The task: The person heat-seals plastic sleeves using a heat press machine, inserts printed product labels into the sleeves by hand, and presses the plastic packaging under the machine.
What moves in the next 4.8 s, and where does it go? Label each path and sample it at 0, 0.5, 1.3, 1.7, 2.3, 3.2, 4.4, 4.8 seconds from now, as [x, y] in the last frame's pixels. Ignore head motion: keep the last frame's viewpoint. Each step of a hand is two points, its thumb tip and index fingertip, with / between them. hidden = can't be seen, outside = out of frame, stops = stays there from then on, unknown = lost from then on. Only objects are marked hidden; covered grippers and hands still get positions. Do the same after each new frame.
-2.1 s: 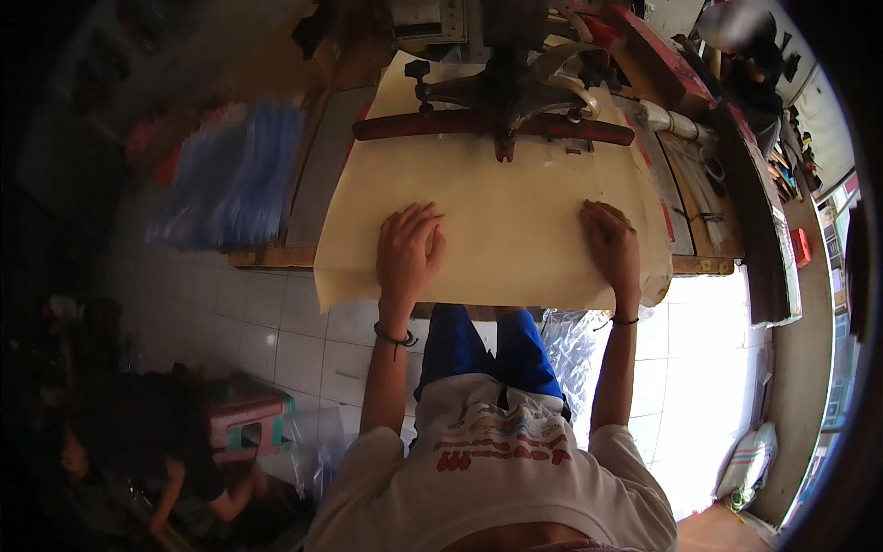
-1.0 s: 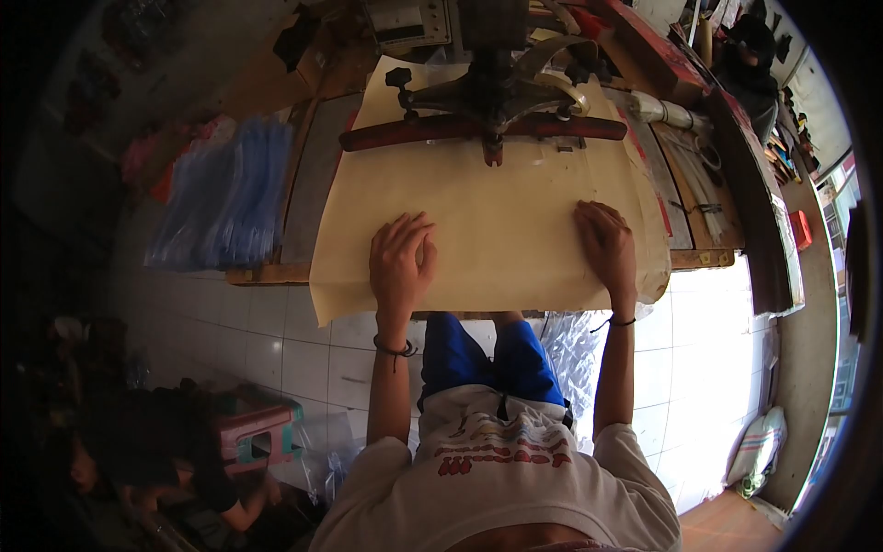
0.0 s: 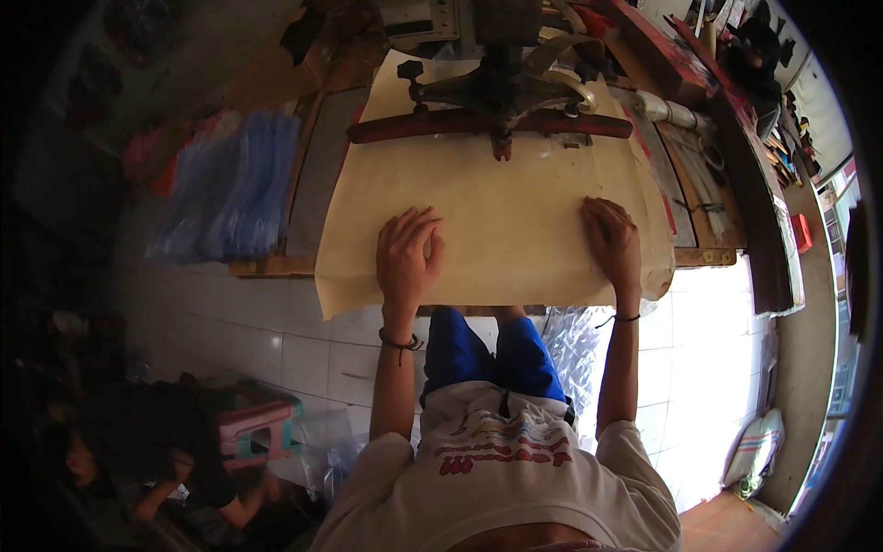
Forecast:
left hand: [433, 231]/[437, 222] [432, 231]/[435, 223] [432, 232]/[436, 224] [432, 232]/[435, 224] [432, 232]/[435, 225] [435, 228]/[434, 221] [479, 161]/[483, 127] [479, 157]/[482, 122]

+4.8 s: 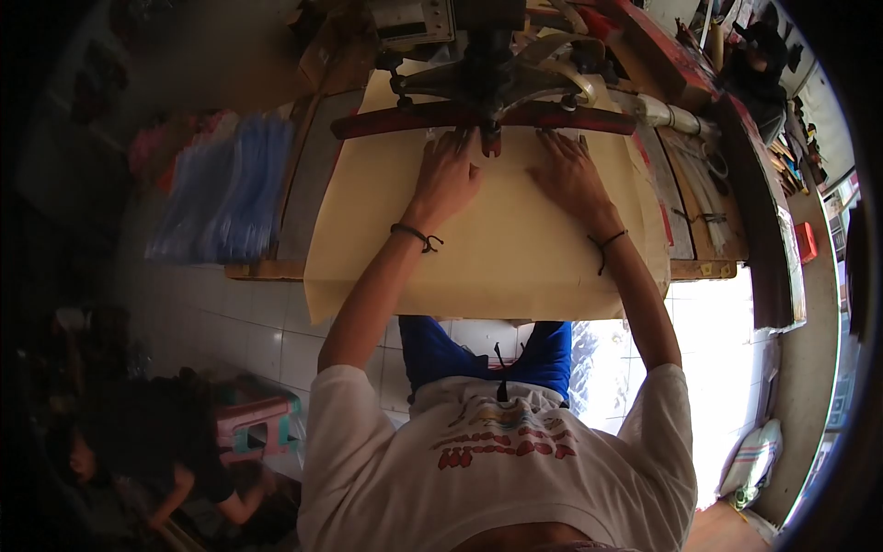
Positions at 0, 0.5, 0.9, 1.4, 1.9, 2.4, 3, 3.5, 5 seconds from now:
clear plastic bag with loop handles: [505, 141] [508, 143] [509, 143] [509, 140] [508, 143] [494, 141] [482, 144] [478, 142] [462, 150]
left hand: [467, 163]/[470, 127] [473, 163]/[474, 127] [471, 166]/[471, 134] [466, 159]/[458, 130] [463, 155]/[459, 136] [450, 154]/[430, 124] [447, 149]/[418, 130] [445, 144]/[434, 143] [482, 187]/[465, 193]
right hand: [532, 170]/[542, 130] [534, 169]/[542, 139] [537, 170]/[554, 138] [536, 168]/[550, 138] [537, 166]/[553, 141] [536, 159]/[537, 136] [523, 168]/[522, 138] [524, 174]/[521, 142] [540, 166]/[533, 144]

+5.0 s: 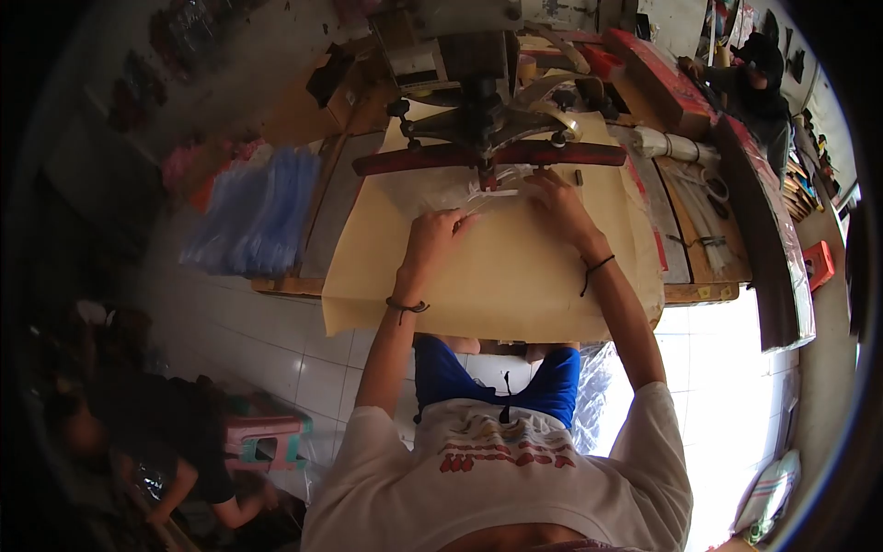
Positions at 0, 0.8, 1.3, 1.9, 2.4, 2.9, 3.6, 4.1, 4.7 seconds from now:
clear plastic bag with loop handles: [462, 186] [405, 194] [403, 194] [402, 197] [401, 199] [402, 200] [388, 214] [397, 248] [352, 313]
left hand: [477, 219]/[464, 224] [407, 231]/[396, 216] [404, 231]/[389, 226] [400, 232]/[388, 223] [401, 238]/[388, 223] [402, 237]/[390, 222] [434, 263]/[415, 251] [466, 313]/[459, 265] [229, 406]/[254, 379]
right hand: [534, 200]/[527, 180] [518, 224]/[516, 219] [507, 257]/[532, 262] [506, 258]/[533, 262] [506, 259]/[529, 264] [508, 257]/[530, 262] [507, 247]/[529, 258] [509, 248]/[525, 258] [506, 231]/[514, 247]

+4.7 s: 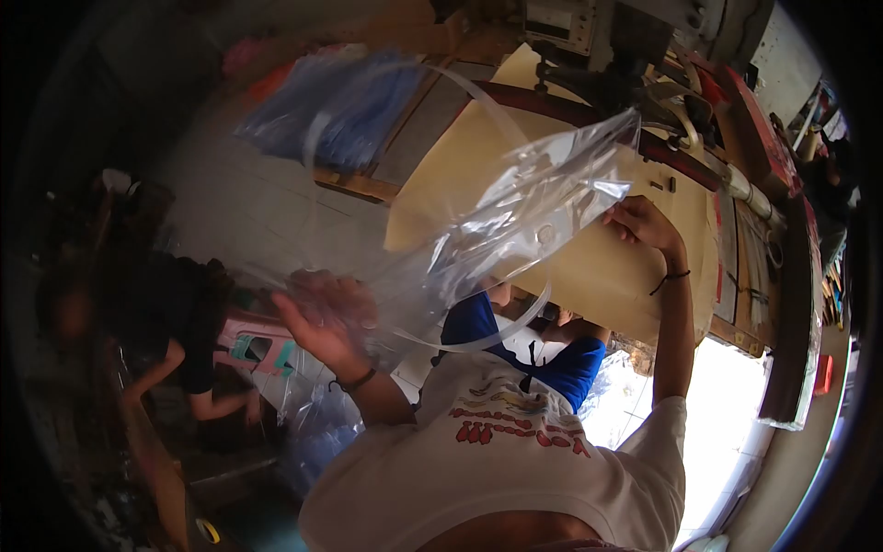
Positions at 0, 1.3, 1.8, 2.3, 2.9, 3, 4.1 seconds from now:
clear plastic bag with loop handles: [462, 228] [518, 252] [518, 245] [513, 248] [510, 255] [510, 261] [523, 254]
left hand: [270, 298]/[316, 271] [453, 259]/[429, 204] [440, 219]/[435, 199] [442, 210]/[440, 199] [431, 212]/[433, 214] [438, 213]/[427, 206] [436, 217]/[444, 218]
right hand: [607, 206]/[605, 224] [586, 218]/[592, 181] [589, 222]/[592, 184] [586, 221]/[589, 204] [583, 222]/[586, 217] [586, 219]/[591, 210] [593, 205]/[588, 192]

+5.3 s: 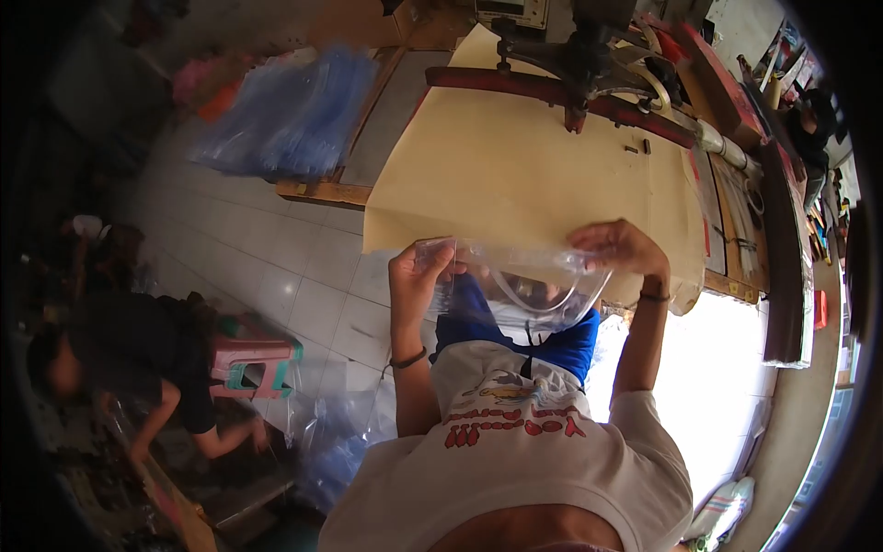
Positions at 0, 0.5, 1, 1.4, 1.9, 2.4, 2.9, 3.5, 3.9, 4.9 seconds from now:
clear plastic bag with loop handles: [521, 283] [651, 354] [627, 358] hidden hidden hidden hidden hidden hidden hidden
clear plastic sleeve: hidden hidden hidden hidden [285, 101] [275, 102] [265, 103] [252, 101] [187, 69] [456, 184]
left hand: [448, 247]/[447, 236] [527, 366]/[515, 348] [493, 376]/[508, 376] [478, 362]/[483, 366] [308, 137]/[289, 130] [266, 133]/[257, 138] [239, 133]/[235, 141] [223, 123]/[221, 121] [150, 91]/[145, 92] [429, 244]/[430, 233]
right hand: [585, 269]/[570, 241] [700, 377]/[699, 368] [670, 366]/[670, 360] [629, 403]/[623, 387] [590, 365]/[583, 358] [588, 377]/[583, 370] [585, 366]/[581, 361] [585, 369]/[582, 364] [588, 367]/[585, 361] [569, 237]/[561, 221]

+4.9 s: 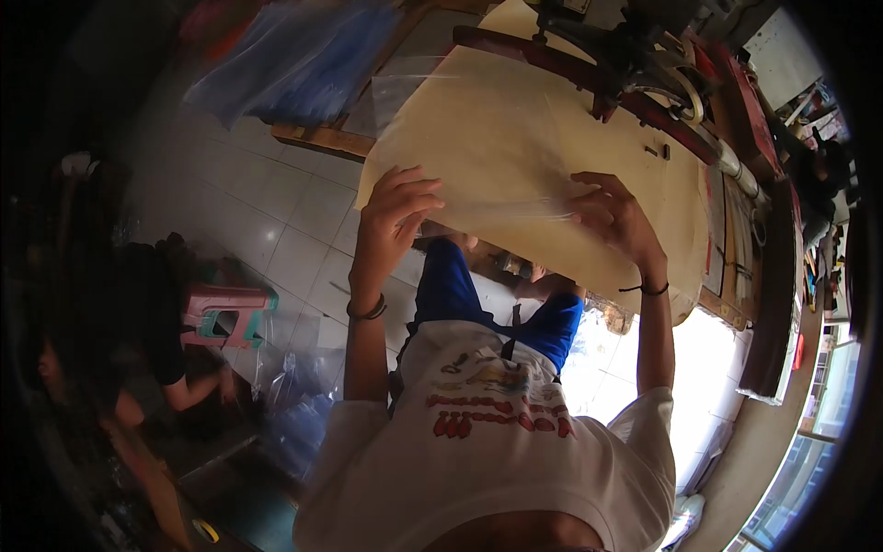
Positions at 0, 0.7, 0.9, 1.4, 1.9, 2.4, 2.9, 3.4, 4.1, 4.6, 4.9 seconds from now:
clear plastic sleeve: [472, 149] [474, 153] [474, 152] [490, 146] [510, 128] [507, 127] [509, 128] [511, 127] [508, 134] stops
left hand: [432, 208]/[436, 197] [417, 227]/[419, 212] [418, 219]/[413, 206] [422, 196]/[421, 202] [416, 141]/[415, 139] [414, 171]/[420, 156] [411, 186]/[431, 154] [414, 184]/[426, 165] [425, 185]/[421, 142] [440, 183]/[420, 158] [428, 174]/[422, 164]
right hand: [580, 226]/[574, 209] [579, 182]/[582, 182] [581, 182]/[585, 183] [597, 170]/[598, 173] [598, 172]/[598, 174] [594, 173]/[595, 174] [599, 168]/[600, 167] stops

